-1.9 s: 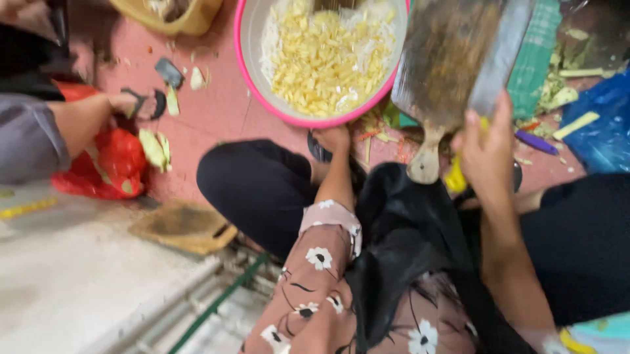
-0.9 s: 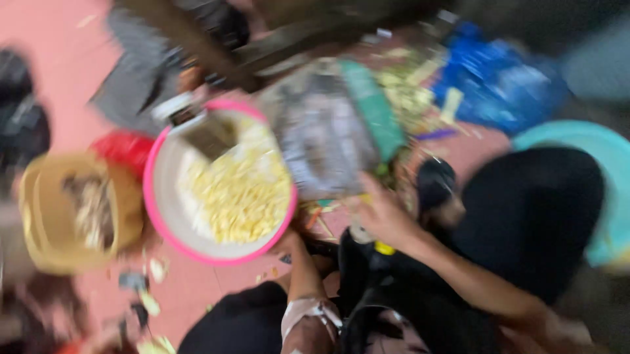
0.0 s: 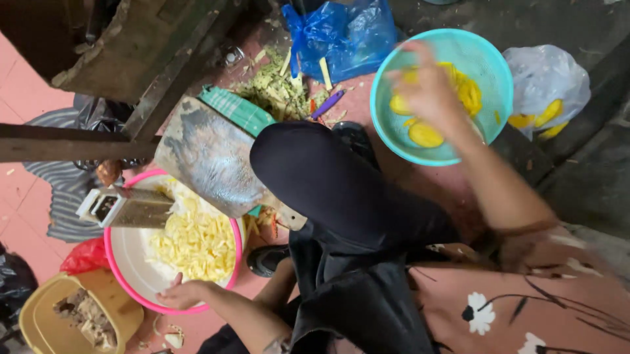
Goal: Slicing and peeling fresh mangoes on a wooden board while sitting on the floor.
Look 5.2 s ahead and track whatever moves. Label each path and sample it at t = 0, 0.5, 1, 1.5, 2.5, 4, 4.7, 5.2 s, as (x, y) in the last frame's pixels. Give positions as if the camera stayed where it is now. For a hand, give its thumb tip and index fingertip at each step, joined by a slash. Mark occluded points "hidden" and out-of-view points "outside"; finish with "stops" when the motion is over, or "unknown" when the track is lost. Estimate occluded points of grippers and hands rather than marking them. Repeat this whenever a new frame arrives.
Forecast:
yellow-handled knife: (389, 163) (555, 82) (482, 50) (408, 25) (437, 22) hidden (257, 23) (238, 53)
turquoise plastic colander: (442, 96) (484, 74) (398, 53) (317, 17) (307, 37) stops
peeled mango with a dark spot: (425, 135) (400, 109) (387, 95) (332, 68) hidden (265, 92) (263, 52) (256, 47)
left hand: (169, 275)/(150, 283) (222, 170)/(206, 167) (290, 129)/(281, 117) (317, 80)/(317, 66) (353, 80)/(334, 83) (248, 99)/(267, 72) (239, 40)/(263, 40) (232, 47)/(254, 40)
right hand: (405, 87)/(409, 52) (528, 104)/(551, 113) (448, 77)/(456, 81) (391, 32)/(392, 44) (421, 38)/(415, 43) outside (272, 14)/(272, 38) (256, 63)/(253, 34)

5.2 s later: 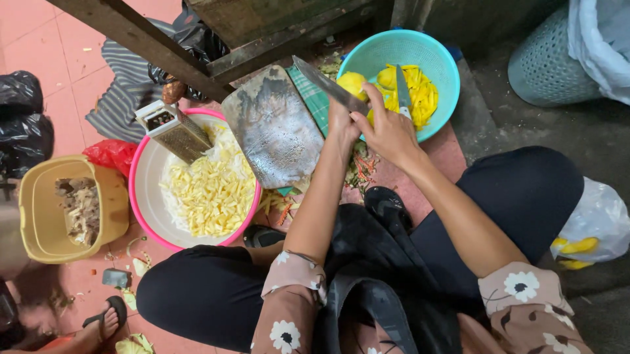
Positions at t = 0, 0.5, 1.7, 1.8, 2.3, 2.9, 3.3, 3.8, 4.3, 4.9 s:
yellow-handled knife: (343, 95) (410, 68) (356, 128) (346, 136) (323, 170) (313, 153) (306, 161) (324, 163) (322, 159) (307, 151)
peeled mango with a dark spot: (351, 87) (351, 97) (299, 155) (295, 157) (292, 168) (309, 154) stops
left hand: (328, 76)/(351, 78) (333, 89)/(359, 77) (308, 158)/(277, 145) (313, 162)/(274, 144) (268, 163)/(288, 156) (302, 149)/(298, 148) (300, 153)/(294, 146) (308, 154)/(296, 145) stops
right hand: (355, 113)/(364, 85) (401, 82)/(405, 73) (368, 145)/(368, 130) (359, 156)/(358, 142) (326, 185)/(321, 162) (329, 178)/(317, 152) (329, 185)/(311, 162) (333, 180)/(343, 177) (334, 173)/(342, 173) (318, 163)/(322, 163)

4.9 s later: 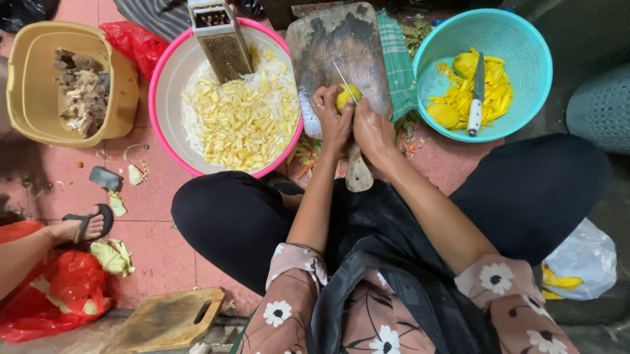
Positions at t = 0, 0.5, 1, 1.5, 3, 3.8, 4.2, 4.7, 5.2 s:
yellow-handled knife: (351, 94) (351, 99) (352, 103) (356, 114) (375, 122) (385, 86) (366, 130) (349, 139) (341, 134)
peeled mango with a dark spot: (348, 98) (346, 98) (344, 100) (344, 99) (317, 107) (356, 122) (336, 110) (331, 107) (329, 113)
left hand: (352, 100)/(342, 88) (350, 99)/(339, 88) (346, 102)/(335, 92) (342, 102)/(333, 93) (289, 93)/(304, 91) (333, 109)/(346, 90) (306, 109)/(326, 96) (302, 108)/(320, 99) (307, 111)/(321, 104)
right hand: (361, 110)/(362, 112) (365, 117)/(363, 115) (362, 118)/(363, 118) (363, 122)/(364, 122) (366, 133)/(372, 142) (374, 98)/(371, 92) (376, 151)/(389, 112) (363, 157)/(375, 119) (360, 152)/(373, 118)

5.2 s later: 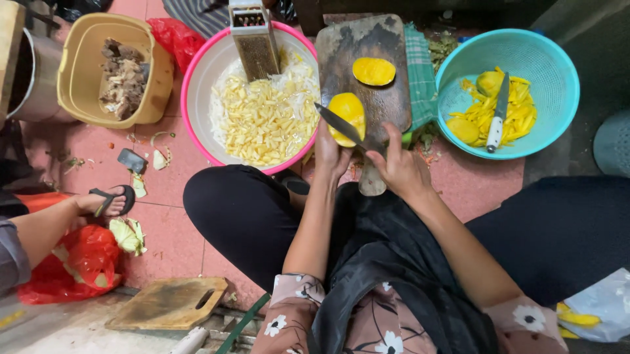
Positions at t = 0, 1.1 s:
yellow-handled knife: (354, 138) (364, 115)
left hand: (325, 113)/(339, 109) (333, 107)/(354, 113)
right hand: (371, 156)/(387, 126) (378, 136)/(384, 115)

